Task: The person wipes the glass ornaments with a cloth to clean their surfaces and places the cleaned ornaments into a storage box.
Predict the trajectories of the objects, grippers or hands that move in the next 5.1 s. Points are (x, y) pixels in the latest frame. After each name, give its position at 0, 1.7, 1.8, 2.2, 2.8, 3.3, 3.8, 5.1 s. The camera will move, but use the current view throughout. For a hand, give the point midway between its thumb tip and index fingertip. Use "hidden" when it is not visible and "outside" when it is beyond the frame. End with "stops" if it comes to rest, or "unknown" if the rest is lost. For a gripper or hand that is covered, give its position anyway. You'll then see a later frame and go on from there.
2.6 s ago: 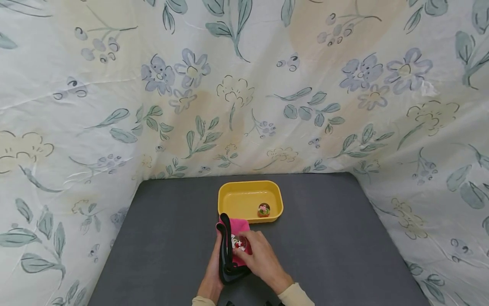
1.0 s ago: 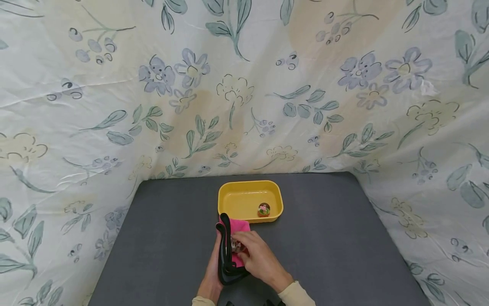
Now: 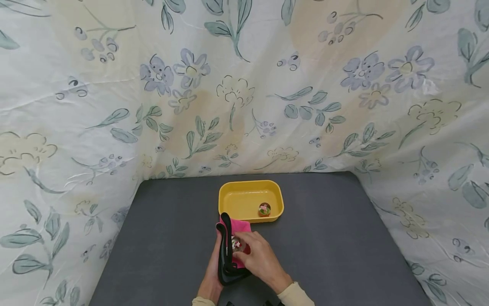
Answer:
pink cloth with black trim: (231, 249) hidden (227, 255) (222, 260) stops
red and white glass ornament: (239, 244) (242, 225) (243, 218) (246, 203) (246, 198) (246, 203) (244, 208) (243, 211)
right hand: (234, 245) (244, 222) (244, 215) (247, 200) (245, 195) (243, 200) (242, 205) (242, 210)

